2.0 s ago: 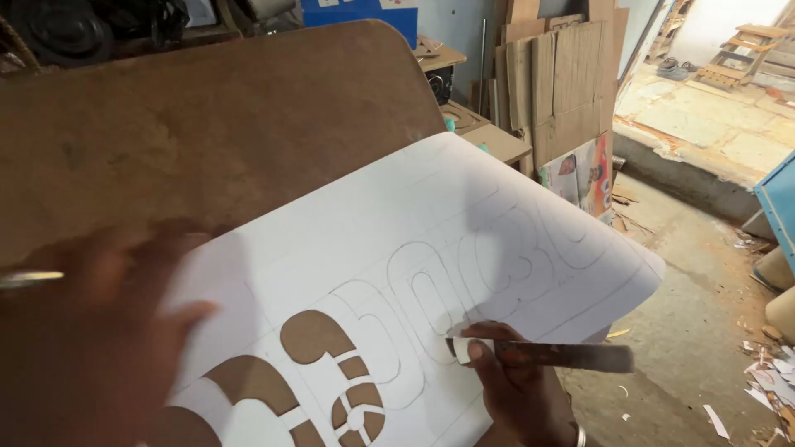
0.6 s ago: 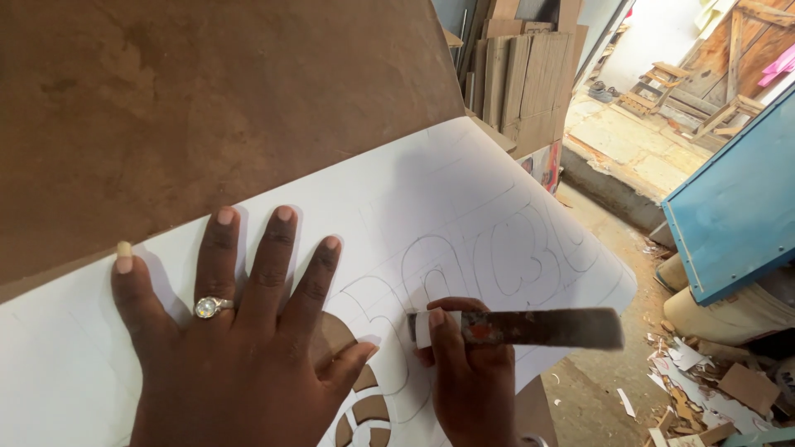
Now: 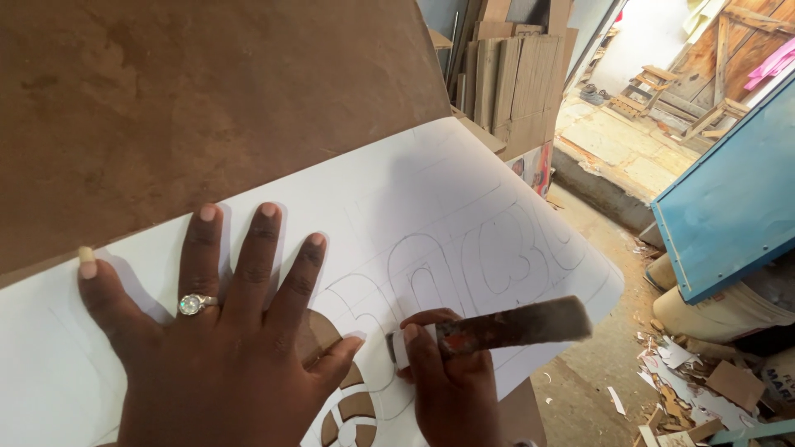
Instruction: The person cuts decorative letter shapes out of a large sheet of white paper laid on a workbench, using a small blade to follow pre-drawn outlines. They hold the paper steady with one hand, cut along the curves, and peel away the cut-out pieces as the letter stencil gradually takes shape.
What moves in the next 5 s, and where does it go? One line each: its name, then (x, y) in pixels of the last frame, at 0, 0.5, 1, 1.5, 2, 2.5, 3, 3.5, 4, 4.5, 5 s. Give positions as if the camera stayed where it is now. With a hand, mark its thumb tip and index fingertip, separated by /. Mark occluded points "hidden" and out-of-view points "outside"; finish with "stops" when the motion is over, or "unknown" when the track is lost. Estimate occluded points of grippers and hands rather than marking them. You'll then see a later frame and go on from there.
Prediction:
long flat metal cutting blade: (491, 332) (503, 339) (499, 332) (491, 350) (494, 291) (446, 245) (444, 251) (430, 230) (436, 239) (442, 249) (455, 270)
left hand: (354, 350)/(308, 250) (348, 351)/(301, 249) (349, 358)/(301, 243) (352, 358)/(301, 245) (334, 326)/(301, 257) (328, 322)/(286, 239) (318, 312)/(286, 239) (310, 305)/(286, 245) (311, 302)/(287, 247) (309, 303)/(283, 244) (304, 301)/(282, 245)
right hand: (414, 325)/(405, 323) (432, 322)/(423, 323) (423, 326)/(414, 330) (413, 342)/(409, 347) (416, 309)/(405, 301) (362, 285)/(357, 281) (354, 290)/(352, 283) (352, 285)/(349, 284) (356, 288)/(351, 294) (368, 297)/(357, 290) (383, 310)/(379, 304)

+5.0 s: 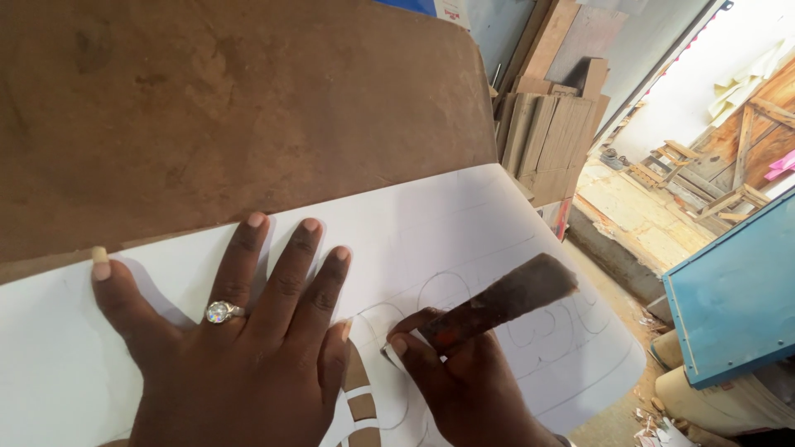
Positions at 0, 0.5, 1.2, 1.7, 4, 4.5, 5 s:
long flat metal cutting blade: (479, 314) (512, 365) (494, 351) (488, 363) (476, 350) (469, 335) (466, 337)
left hand: (338, 322)/(324, 262) (377, 386)/(372, 363) (375, 382)/(375, 377) (367, 369)/(361, 376) unknown
right hand: (402, 343)/(398, 335) (480, 378)/(438, 333) (472, 368)/(412, 314) (457, 367)/(414, 323) (392, 369)/(392, 352) (426, 344)/(418, 334) (432, 352)/(417, 342)

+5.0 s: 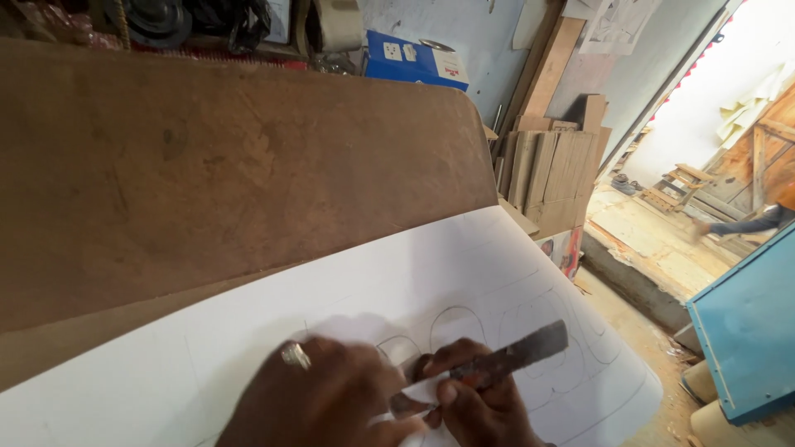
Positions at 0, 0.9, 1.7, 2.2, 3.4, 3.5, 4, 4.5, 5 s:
long flat metal cutting blade: (482, 370) (522, 402) (462, 391) (366, 243) (352, 237) (349, 233) (337, 230) (331, 229) (343, 220)
large white paper stencil sheet: (358, 329) (353, 351) (182, 446) (139, 433) stops
left hand: (413, 439)/(393, 423) (280, 315)/(222, 258) (191, 355)/(187, 276) (242, 386)/(240, 281) (248, 372)/(242, 269) stops
right hand: (450, 385)/(435, 375) (461, 409)/(457, 396) (389, 434)/(380, 422) (298, 312)/(294, 304) (278, 313)/(273, 295) (276, 311)/(272, 293) (271, 311)/(271, 295) (272, 310)/(276, 298) (284, 299)/(295, 293)

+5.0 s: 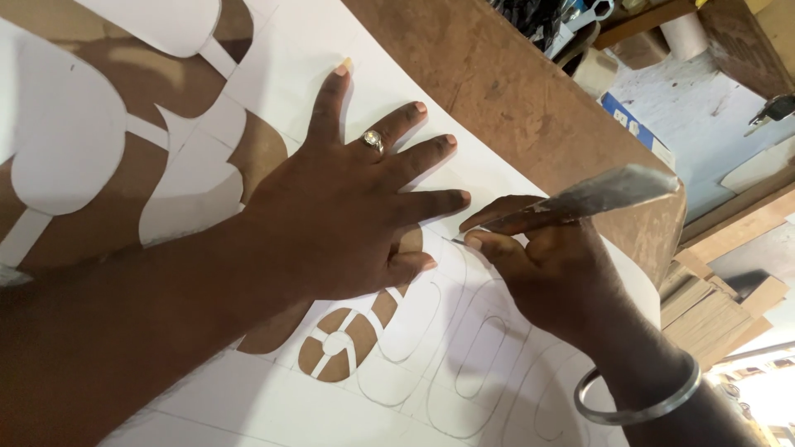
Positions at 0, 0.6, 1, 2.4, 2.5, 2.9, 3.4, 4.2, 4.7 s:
long flat metal cutting blade: (559, 210) (570, 217) (579, 227) (585, 274) (587, 277) (584, 291) (579, 309) (584, 300) (565, 259)
left hand: (427, 269)/(464, 194) (427, 268)/(464, 194) (428, 268)/(468, 194) (426, 266)/(460, 194) (427, 266)/(462, 194) (425, 263)/(456, 194) (427, 261)/(456, 194) (428, 262)/(458, 193) (425, 251)/(460, 189)
right hand: (476, 236)/(475, 239) (484, 251)/(478, 249) (488, 255)/(485, 252) (491, 280)/(490, 284) (490, 283)/(490, 288) (486, 291)/(485, 296) (482, 301)/(479, 309) (471, 299)/(471, 288) (460, 286)/(459, 273)

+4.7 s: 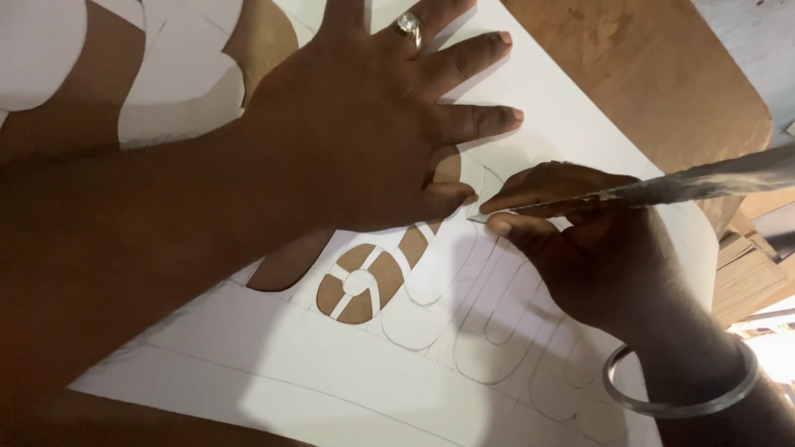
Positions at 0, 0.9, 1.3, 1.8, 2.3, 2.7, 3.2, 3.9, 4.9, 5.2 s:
long flat metal cutting blade: (627, 196) (620, 173) (625, 185) (631, 216) (635, 243) (633, 258) (624, 273) (649, 282) (629, 305) (642, 306)
small white paper cut-out piece: hidden hidden hidden hidden hidden hidden (481, 217) (481, 217) (492, 227) (509, 230)
left hand: (458, 185)/(503, 112) (462, 197)/(512, 111) (464, 191)/(505, 115) (465, 193)/(507, 116) (463, 193)/(505, 116) (458, 193)/(504, 112) (456, 195)/(501, 115) (458, 217)/(497, 133) (461, 218)/(470, 217) (498, 205)/(480, 201)
right hand: (495, 227)/(495, 212) (498, 215)/(504, 214) (507, 218)/(510, 215) (511, 227)/(518, 231) (506, 243)/(506, 250) (502, 246)/(496, 265) (493, 260)/(487, 275) (531, 249)/(526, 257) (536, 252)/(537, 237) (560, 261)/(551, 250)

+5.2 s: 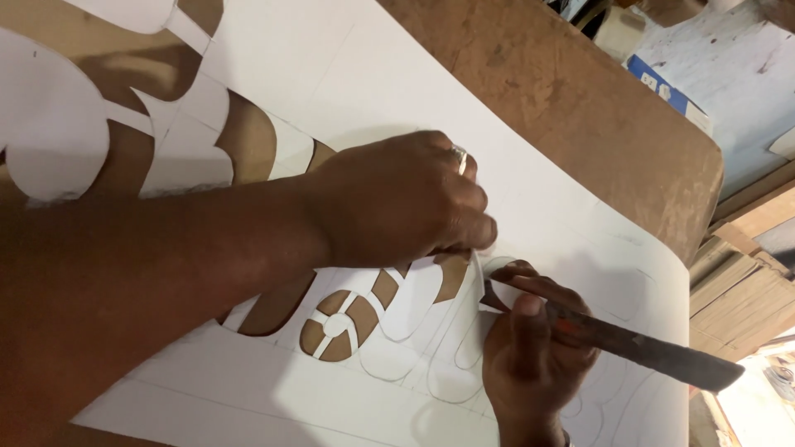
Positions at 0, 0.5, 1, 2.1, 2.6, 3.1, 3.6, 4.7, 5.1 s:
long flat metal cutting blade: (606, 337) (609, 334) (612, 335) (610, 330) (597, 345) (546, 400) (545, 389) (543, 393) (541, 399)
small white paper cut-out piece: (477, 271) (493, 246) (493, 267) (393, 421) hidden hidden hidden hidden hidden
left hand: (462, 249)/(446, 246) (462, 235)/(445, 226) (459, 247)/(456, 234) (396, 395)/(412, 352) (406, 307)/(428, 237) (410, 316)/(429, 238) stops
right hand: (528, 297)/(520, 286) (545, 298)/(533, 287) (547, 296)/(536, 286) (551, 295)/(541, 284) (526, 297)/(518, 292) (460, 339)/(461, 336) (457, 331)/(460, 336) (455, 336)/(452, 346) (455, 339)/(452, 353)

